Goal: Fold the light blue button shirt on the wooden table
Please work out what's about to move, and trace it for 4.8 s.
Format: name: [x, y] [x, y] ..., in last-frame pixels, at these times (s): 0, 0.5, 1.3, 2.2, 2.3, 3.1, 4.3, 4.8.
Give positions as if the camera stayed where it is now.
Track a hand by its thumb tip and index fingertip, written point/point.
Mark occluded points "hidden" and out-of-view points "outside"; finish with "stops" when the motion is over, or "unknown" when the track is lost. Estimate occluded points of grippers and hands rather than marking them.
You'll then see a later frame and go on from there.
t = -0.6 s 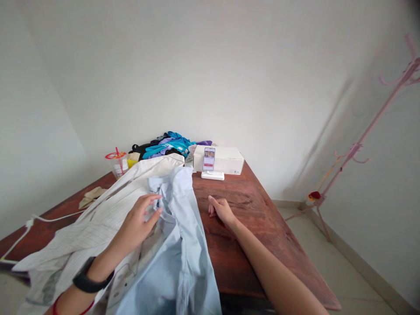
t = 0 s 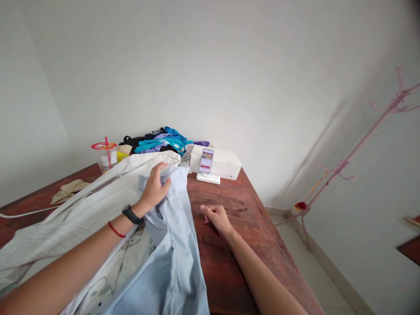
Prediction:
left hand: [169, 180]/[169, 167] [181, 205]/[187, 201] [187, 224]/[194, 223] [164, 191]/[161, 176] [162, 194]/[158, 179] [190, 223]/[200, 199] [190, 223]/[196, 221] [190, 226]/[195, 224]
right hand: [201, 206]/[208, 221] [203, 204]/[208, 220] [202, 206]/[206, 221] [201, 208]/[206, 222] [201, 207]/[206, 222] [201, 208]/[200, 222] stops

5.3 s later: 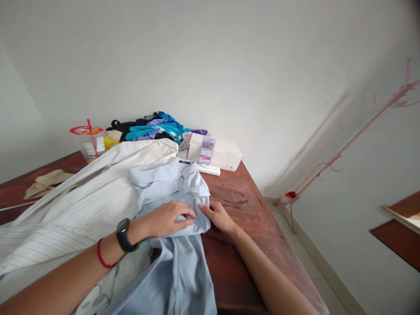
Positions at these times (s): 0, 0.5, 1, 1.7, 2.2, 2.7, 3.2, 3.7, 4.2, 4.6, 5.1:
left hand: [193, 223]/[198, 220] [193, 223]/[198, 220] [192, 223]/[197, 220] [193, 224]/[198, 220] [192, 223]/[198, 220] [193, 223]/[196, 221] [193, 222]/[196, 221] [194, 221]/[195, 221] [195, 220]/[196, 221] [197, 218]/[194, 222] [197, 215]/[194, 220]
right hand: [200, 206]/[199, 215] [199, 206]/[199, 215] [199, 206]/[199, 215] [199, 207]/[200, 216] [198, 207]/[200, 217] [195, 214]/[198, 218] [196, 218]/[197, 219] [196, 220]/[201, 218] [197, 216]/[201, 216] [197, 215]/[201, 217] [199, 209]/[202, 211]

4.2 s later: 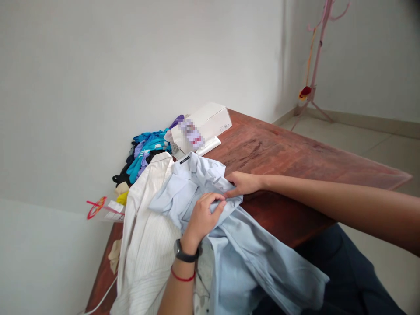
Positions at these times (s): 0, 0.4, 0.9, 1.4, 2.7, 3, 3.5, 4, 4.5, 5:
light blue button shirt: [226, 226] [220, 225] [219, 225] [223, 255] [204, 312] outside stops
left hand: [223, 203]/[225, 203] [224, 199]/[225, 204] [223, 198]/[224, 203] [221, 204]/[221, 210] [191, 313]/[201, 297] outside/[194, 306] [211, 314]/[217, 306] [219, 307]/[222, 305] [219, 305]/[222, 305] [219, 304]/[223, 303]
right hand: [224, 198]/[228, 194] [223, 196]/[229, 194] [221, 192]/[226, 189] [249, 157]/[253, 159] unknown

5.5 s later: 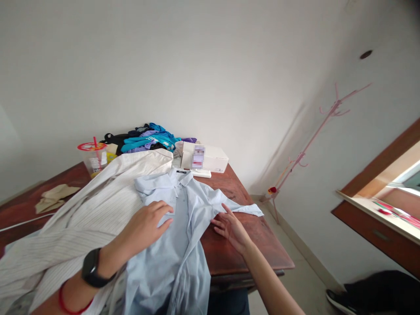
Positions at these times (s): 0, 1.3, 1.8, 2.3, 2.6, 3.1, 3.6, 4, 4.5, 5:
light blue button shirt: [175, 232] [175, 232] [186, 238] [189, 239] [190, 241] [194, 240] [192, 241] [192, 241] [196, 234] [198, 232]
left hand: [169, 218]/[173, 214] [130, 233]/[134, 213] [160, 212]/[163, 214] unknown
right hand: [222, 214]/[222, 205] [241, 223]/[237, 222] [220, 256]/[216, 255] [230, 250]/[230, 258] [230, 245]/[237, 257] [256, 237]/[267, 247] [262, 240]/[261, 245] [217, 200]/[215, 198] [220, 200]/[221, 194] [210, 192]/[214, 185]

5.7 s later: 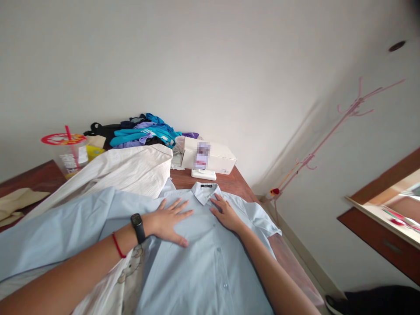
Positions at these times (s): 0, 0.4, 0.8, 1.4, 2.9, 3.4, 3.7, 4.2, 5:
left hand: [188, 248]/[194, 211] [179, 246]/[186, 204] [186, 211]/[186, 200] [185, 212]/[185, 199] [204, 245]/[207, 221] [197, 224]/[192, 206] [191, 216]/[182, 199] [199, 242]/[205, 213] unknown
right hand: [212, 209]/[210, 199] [217, 205]/[214, 198] [224, 200]/[220, 203] [224, 200]/[220, 203] [216, 210]/[219, 196] [211, 217]/[211, 201] [216, 208]/[218, 197] [203, 231]/[200, 208] unknown

